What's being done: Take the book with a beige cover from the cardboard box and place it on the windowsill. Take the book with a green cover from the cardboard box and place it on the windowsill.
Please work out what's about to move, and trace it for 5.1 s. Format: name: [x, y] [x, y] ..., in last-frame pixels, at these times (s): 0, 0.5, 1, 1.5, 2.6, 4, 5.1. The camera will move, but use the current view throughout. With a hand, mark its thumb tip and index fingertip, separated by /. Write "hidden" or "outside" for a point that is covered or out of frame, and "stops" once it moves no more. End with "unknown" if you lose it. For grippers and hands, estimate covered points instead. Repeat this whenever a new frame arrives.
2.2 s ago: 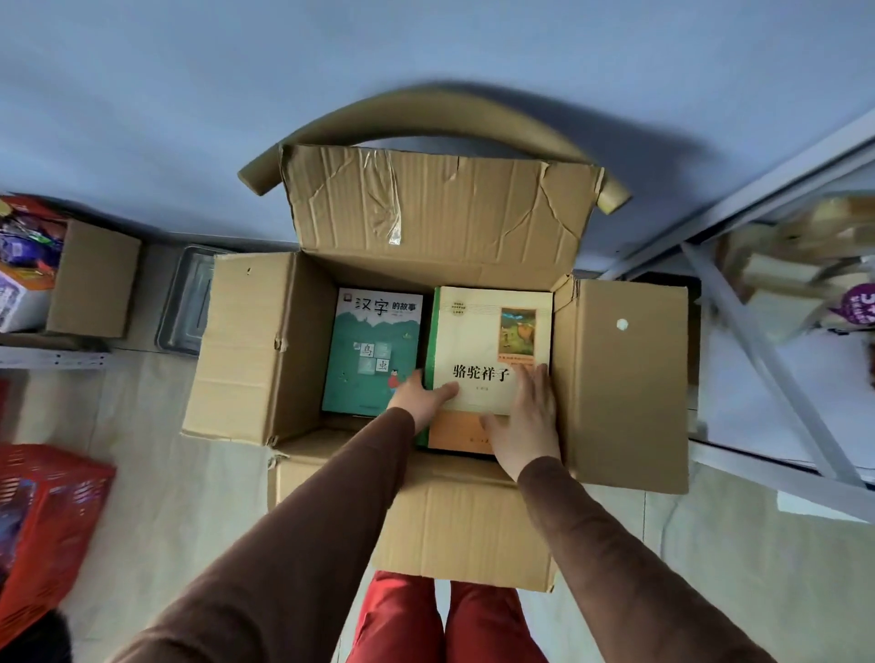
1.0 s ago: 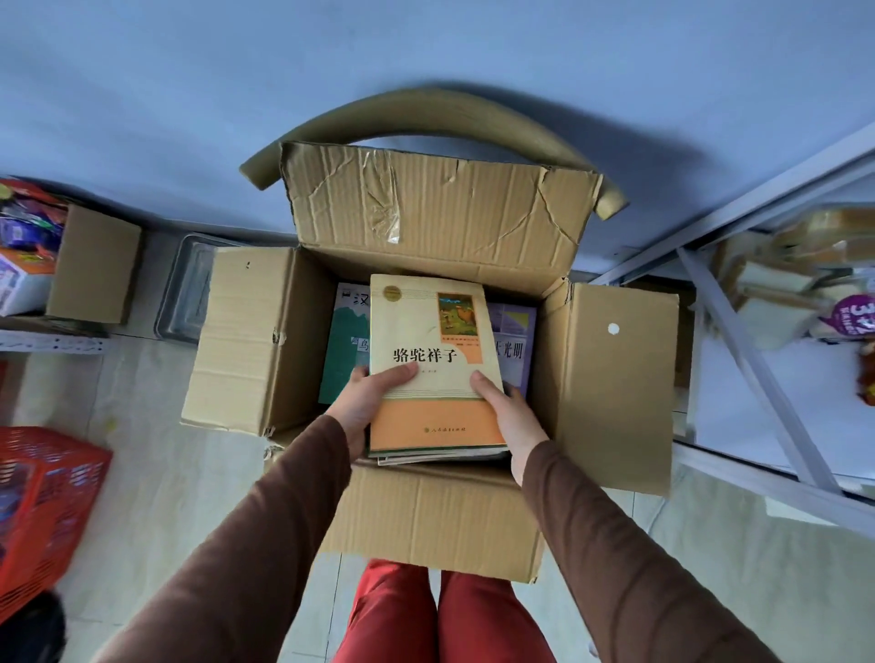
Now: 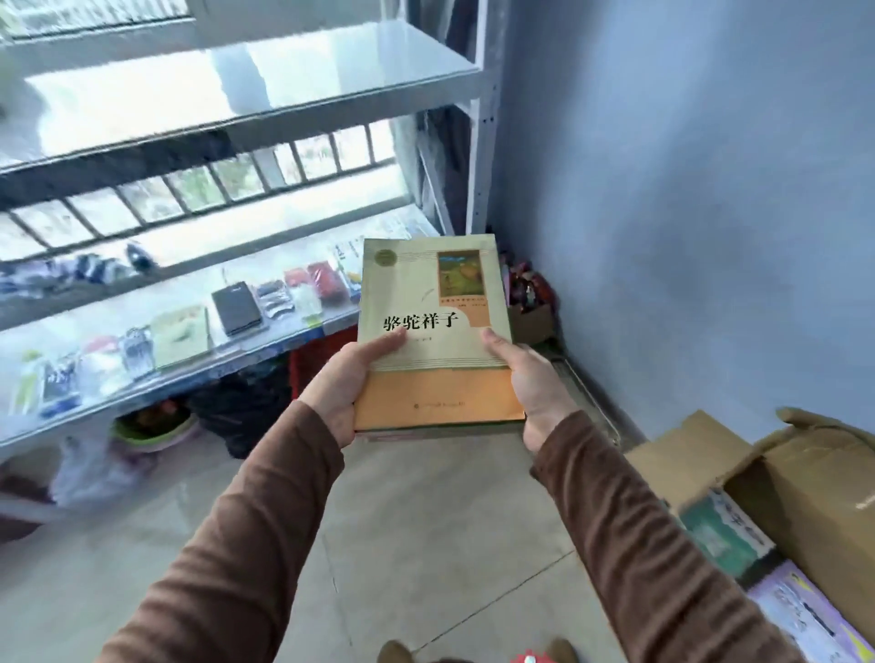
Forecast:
stack of books with beige and orange cover: [436, 335] [143, 190] [44, 70] outside [38, 6] [34, 16] hidden
left hand: [412, 337]/[417, 346] [118, 202]/[154, 216] [15, 76]/[49, 100] [2, 32]/outside [24, 38]/[39, 57] [36, 36]/[24, 15] [520, 369]/[539, 356]
right hand: [476, 322]/[476, 332] [205, 180]/[230, 204] [92, 64]/[129, 103] [71, 24]/[97, 28] [83, 33]/[112, 50] [114, 43]/[129, 32] [556, 406]/[580, 394]

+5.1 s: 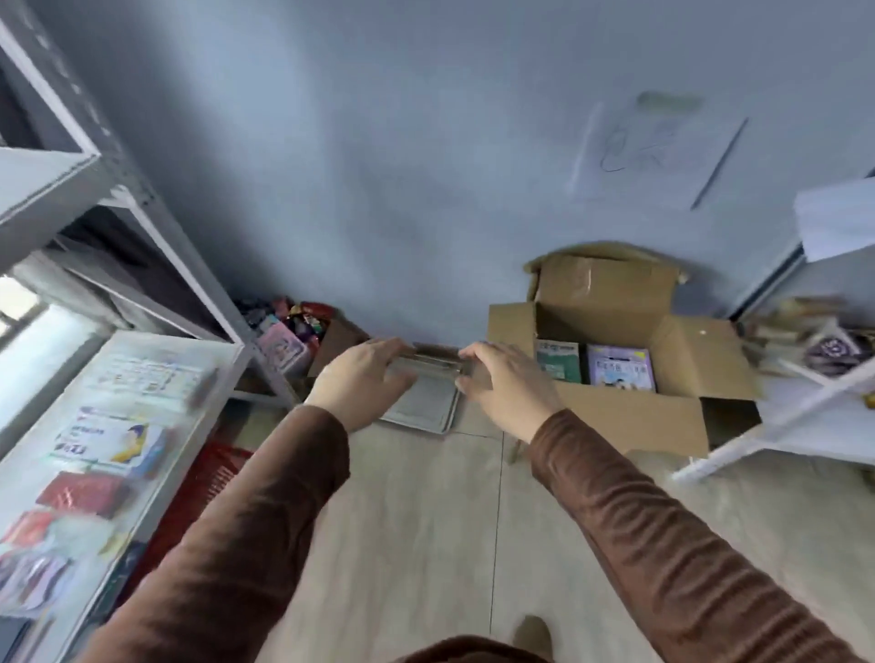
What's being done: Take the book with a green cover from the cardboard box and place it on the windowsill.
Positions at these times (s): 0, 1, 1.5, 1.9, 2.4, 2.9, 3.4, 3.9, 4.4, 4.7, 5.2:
stack of books with green cover: [558, 362] [558, 362] [559, 366] [556, 371] [557, 365] [560, 366] [574, 368] [568, 315] [405, 312] [213, 394] outside
left hand: [414, 376]/[413, 355] [578, 345]/[568, 337] [562, 371]/[542, 358] [561, 378]/[536, 364] [561, 371]/[548, 361] [561, 369]/[542, 362] [566, 369]/[555, 381] [555, 312]/[544, 324] [394, 322]/[382, 340] [182, 429]/[174, 452] outside
right hand: [458, 377]/[462, 355] [590, 351]/[597, 353] [569, 380]/[578, 386] [565, 375]/[578, 389] [561, 365]/[565, 379] [567, 370]/[567, 372] [587, 366]/[586, 369] [587, 311]/[580, 314] [434, 307]/[425, 300] [243, 384]/[232, 370] outside

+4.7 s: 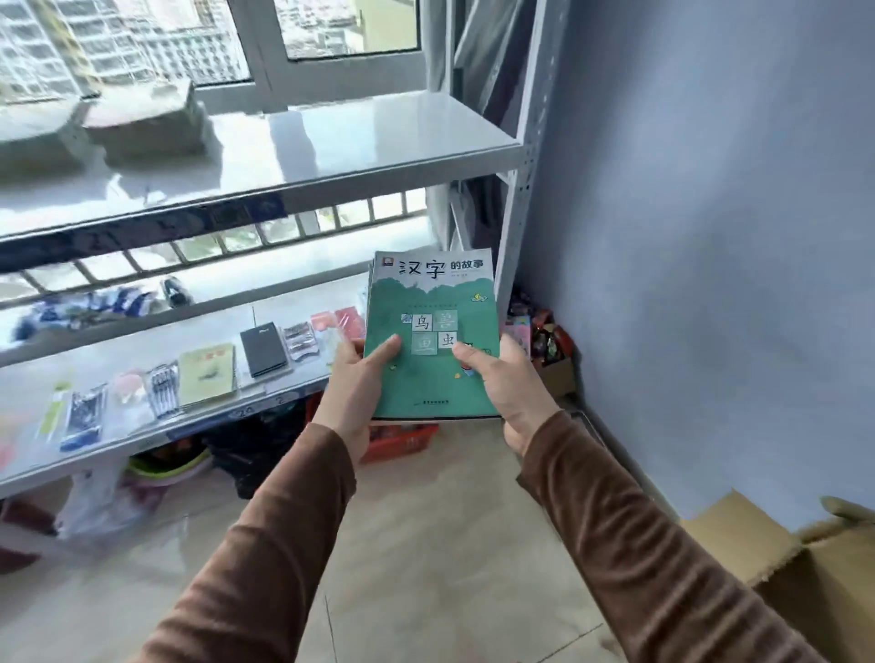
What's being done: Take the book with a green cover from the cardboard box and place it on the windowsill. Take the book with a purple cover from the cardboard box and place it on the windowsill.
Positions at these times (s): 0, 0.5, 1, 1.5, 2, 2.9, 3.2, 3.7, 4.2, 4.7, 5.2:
stack of books with green cover: [433, 334] [317, 190] [256, 107] [262, 87] [265, 91] [250, 107] [250, 102] [255, 115] stops
left hand: [400, 338]/[387, 346] [286, 194]/[278, 207] [229, 116]/[220, 118] [240, 111]/[221, 84] [246, 125]/[236, 110] [233, 129]/[217, 112] [239, 116]/[220, 99] [278, 130]/[282, 121] [424, 267]/[434, 263] [720, 564]/[731, 556] outside
right hand: [450, 344]/[455, 330] [336, 195]/[339, 189] [282, 111]/[283, 105] [283, 101]/[290, 87] [289, 115]/[291, 105] [264, 109]/[284, 129] [283, 111]/[292, 111] [336, 135]/[340, 131] [468, 296]/[478, 290] [767, 625]/[772, 612] outside

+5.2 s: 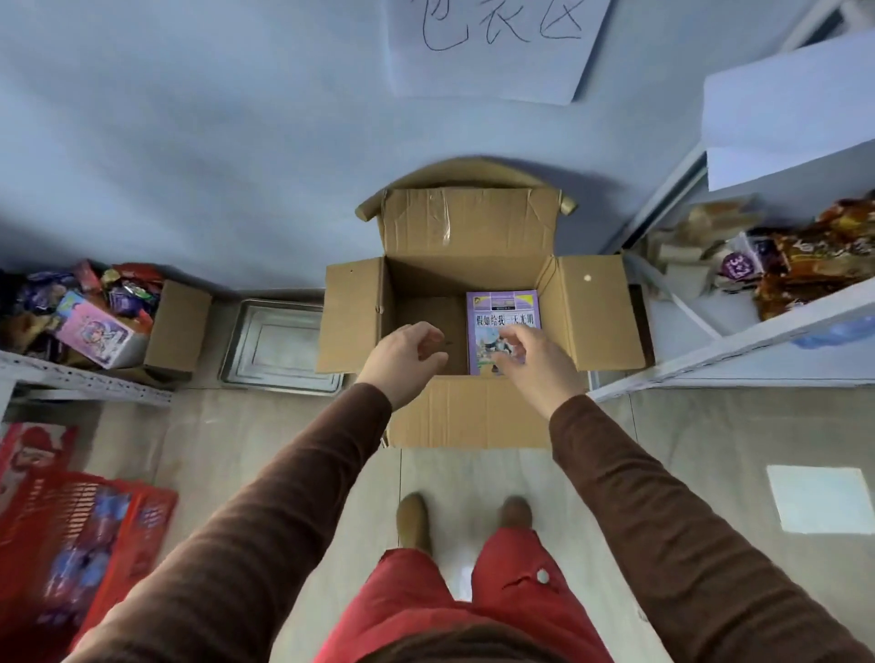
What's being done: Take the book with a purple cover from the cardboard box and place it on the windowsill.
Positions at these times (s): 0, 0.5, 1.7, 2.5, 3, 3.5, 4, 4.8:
stack of books with purple cover: [503, 331] [503, 331] [493, 332] [347, 319] outside outside hidden hidden
left hand: [444, 355]/[441, 341] [490, 326]/[472, 319] [492, 331]/[488, 332] [335, 340]/[331, 339] outside outside unknown
right hand: [496, 353]/[499, 333] [517, 326]/[532, 308] [507, 332]/[529, 323] [375, 309]/[388, 304] outside outside unknown

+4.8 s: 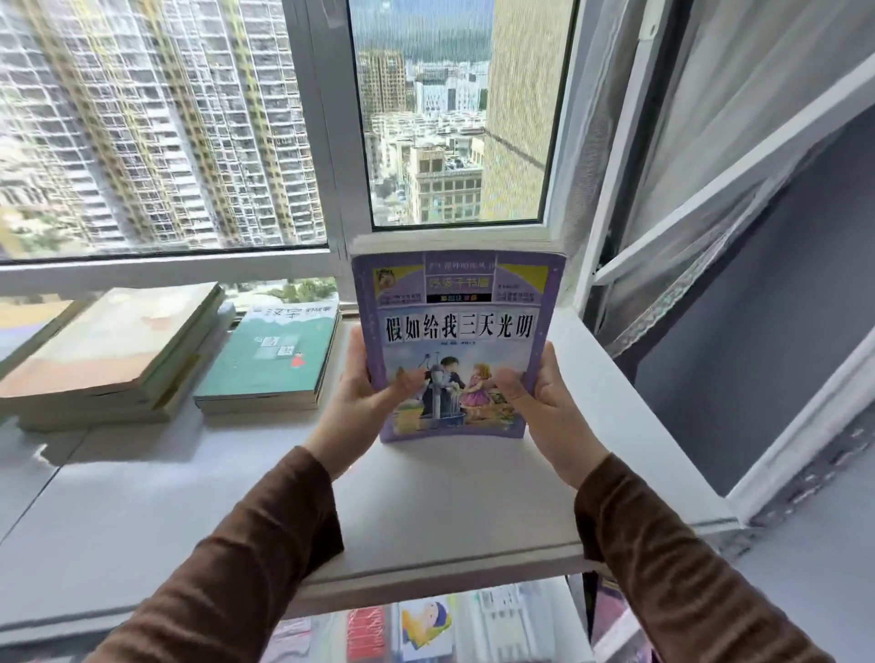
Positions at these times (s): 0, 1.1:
stack of books with purple cover: [455, 349] [420, 335]
left hand: [418, 373]/[402, 329] [383, 367]/[386, 356]
right hand: [498, 376]/[502, 349] [448, 354]/[446, 357]

